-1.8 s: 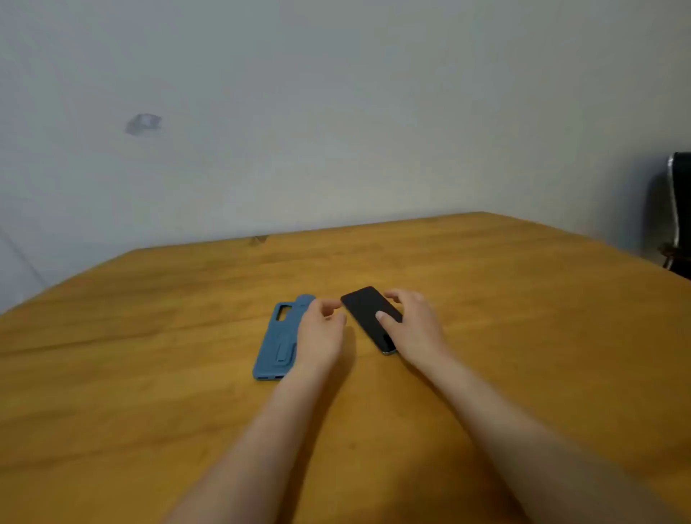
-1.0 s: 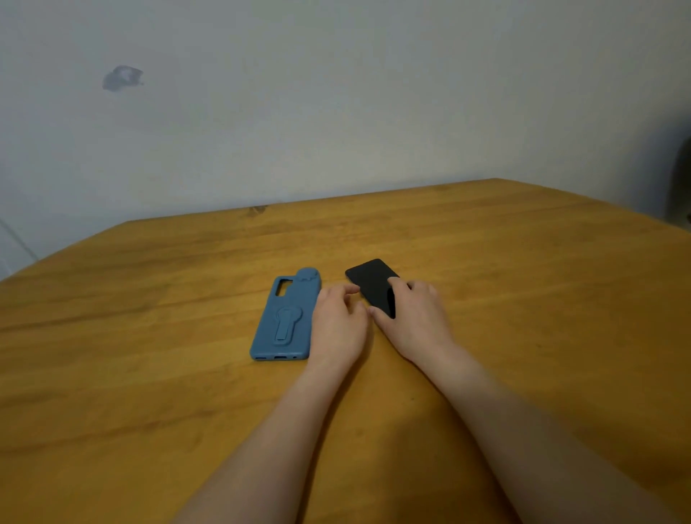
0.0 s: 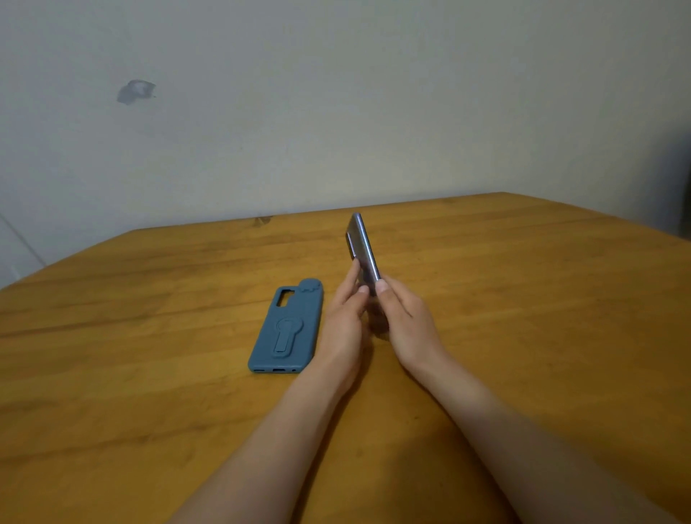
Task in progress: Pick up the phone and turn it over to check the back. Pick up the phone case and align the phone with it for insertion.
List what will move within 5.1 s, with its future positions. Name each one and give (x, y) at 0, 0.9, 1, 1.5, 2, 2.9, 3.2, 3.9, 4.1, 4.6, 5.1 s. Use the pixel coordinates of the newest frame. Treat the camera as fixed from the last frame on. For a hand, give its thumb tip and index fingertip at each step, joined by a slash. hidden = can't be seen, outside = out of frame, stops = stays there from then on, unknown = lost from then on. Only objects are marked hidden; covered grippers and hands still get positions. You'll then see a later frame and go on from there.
smartphone with black screen and lilac back: (364, 255) (390, 287) (389, 287) (391, 287) (386, 283) (370, 278) (367, 280) (362, 283) (362, 283) (357, 286) (343, 286)
blue phone case: (287, 326) (287, 326) (288, 324) (302, 268) (324, 292) (352, 291) (353, 291) (353, 289) (353, 290) (347, 291) (337, 292)
left hand: (367, 286)/(364, 256) (331, 317)/(296, 291) (325, 316)/(284, 294) (324, 271)/(271, 254) (317, 257)/(333, 269) (362, 269)/(358, 267) (365, 268)/(355, 266) (362, 270)/(354, 267) (363, 271)/(358, 269) (359, 272)/(352, 274) (353, 278)/(341, 276)
right hand: (379, 282)/(358, 272) (407, 288)/(395, 282) (404, 289)/(394, 283) (404, 287)/(393, 282) (399, 275)/(373, 272) (366, 293)/(367, 266) (361, 299)/(364, 268) (356, 301)/(356, 272) (355, 302)/(355, 275) (351, 305)/(352, 277) (347, 294)/(342, 280)

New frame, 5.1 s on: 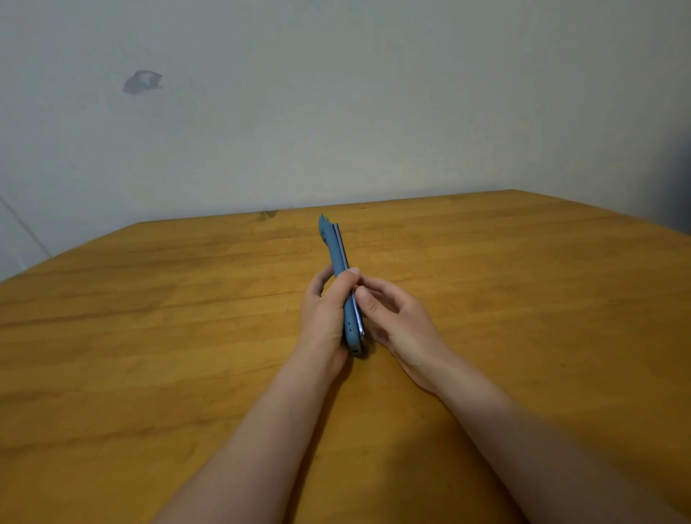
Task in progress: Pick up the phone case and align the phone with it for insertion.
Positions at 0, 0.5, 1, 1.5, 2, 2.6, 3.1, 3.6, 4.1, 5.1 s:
smartphone with black screen and lilac back: (350, 281) (312, 281) (303, 277) (304, 278) (307, 283) (303, 277) (348, 281) (357, 283) (374, 276) (410, 263)
blue phone case: (343, 286) (306, 286) (299, 282) (299, 284) (304, 289) (300, 282) (342, 284) (345, 288) (353, 276) (398, 247)
left hand: (360, 272)/(348, 271) (315, 268)/(305, 272) (307, 264)/(291, 270) (306, 265)/(292, 270) (311, 267)/(308, 274) (308, 257)/(302, 262) (359, 263)/(356, 262) (359, 261)/(363, 266) (353, 249)/(341, 262) (369, 281)/(368, 259)
right hand: (355, 289)/(348, 275) (331, 332)/(338, 300) (342, 316)/(343, 298) (332, 321)/(340, 297) (338, 314)/(343, 304) (326, 319)/(337, 294) (359, 295)/(349, 300) (366, 285)/(345, 297) (377, 288)/(361, 288) (396, 281)/(388, 280)

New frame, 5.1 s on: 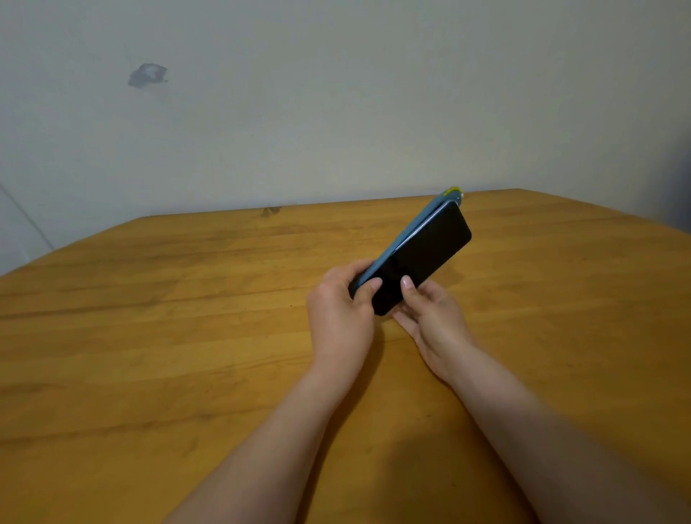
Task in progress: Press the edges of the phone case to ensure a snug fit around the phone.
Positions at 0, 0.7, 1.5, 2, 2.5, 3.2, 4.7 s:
smartphone with black screen and lilac back: (416, 260) (409, 271) (400, 283) (390, 283) (379, 285) (379, 281) (384, 284)
blue phone case: (404, 244) (406, 258) (401, 269) (391, 268) (377, 273) stops
left hand: (374, 277)/(374, 256) (350, 277)/(362, 258) (344, 281)/(358, 267) (359, 280)/(357, 265) (385, 279)/(385, 262) (401, 278)/(400, 258) (383, 280)/(386, 256)
right hand: (401, 279)/(393, 277) (412, 267)/(438, 261) (423, 286)/(428, 274) (415, 280)/(420, 264) (404, 288)/(410, 269) (397, 287)/(400, 269) (414, 270)/(415, 259)

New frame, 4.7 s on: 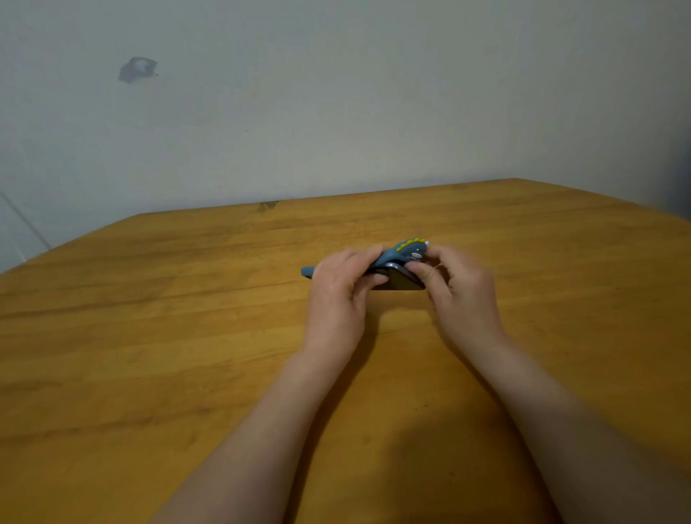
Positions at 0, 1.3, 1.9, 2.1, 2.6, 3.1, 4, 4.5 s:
blue phone case: (371, 265) (370, 268) (390, 265) (383, 267) (386, 265) (383, 261) (383, 281) (382, 266)
left hand: (380, 272)/(382, 247) (366, 274)/(377, 255) (372, 274)/(370, 257) (369, 276)/(366, 253) (370, 280)/(363, 263) (368, 277)/(343, 243) (369, 287)/(370, 275) (353, 281)/(350, 264)
right hand: (410, 261)/(411, 250) (388, 273)/(411, 246) (396, 275)/(408, 262) (388, 275)/(404, 267) (403, 284)/(404, 257) (414, 281)/(410, 266) (392, 294)/(401, 252) (416, 281)/(424, 263)

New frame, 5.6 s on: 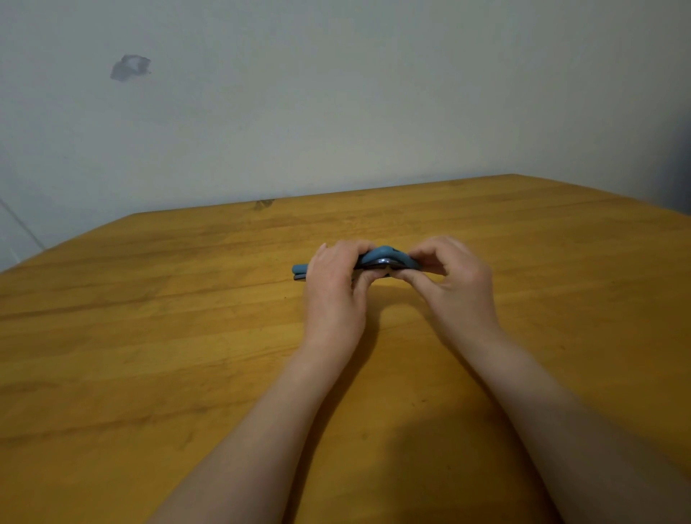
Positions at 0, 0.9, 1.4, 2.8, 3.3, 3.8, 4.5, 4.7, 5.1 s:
left hand: (376, 269)/(376, 252) (373, 268)/(373, 252) (373, 272)/(377, 255) (376, 258)/(380, 245) (369, 255)/(375, 254) (382, 257)/(388, 240) (385, 273)/(380, 269) (388, 269)/(378, 261) (365, 272)/(373, 260)
right hand: (396, 269)/(408, 258) (407, 254)/(401, 241) (407, 253)/(401, 258) (412, 266)/(406, 249) (408, 267)/(401, 250) (406, 266)/(398, 248) (390, 279)/(399, 263) (404, 275)/(399, 258) (392, 279)/(398, 255)

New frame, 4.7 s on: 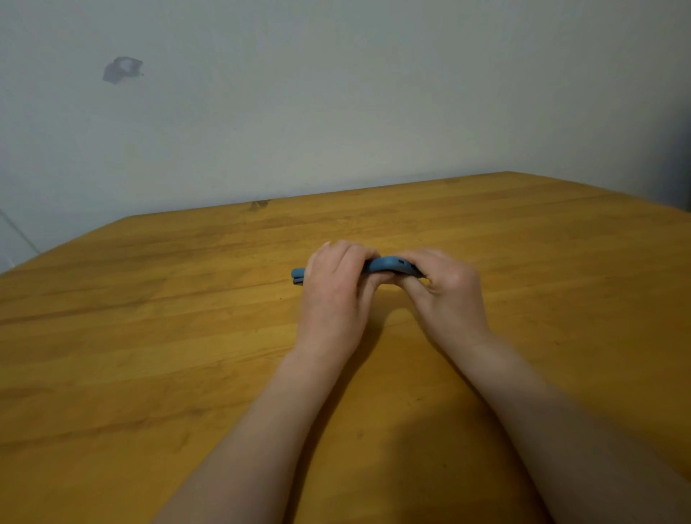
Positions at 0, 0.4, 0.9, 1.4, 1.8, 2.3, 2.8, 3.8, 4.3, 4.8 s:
blue phone case: (362, 269) (361, 269) (368, 274) (367, 266) (361, 269) (367, 267) stops
left hand: (383, 268)/(372, 260) (359, 271)/(367, 259) (377, 279)/(383, 264) (351, 275)/(346, 253) (348, 274)/(347, 265) (365, 275)/(354, 244) (344, 266)/(329, 242) (346, 261)/(340, 241) (354, 268)/(345, 247) (350, 266)/(331, 245)

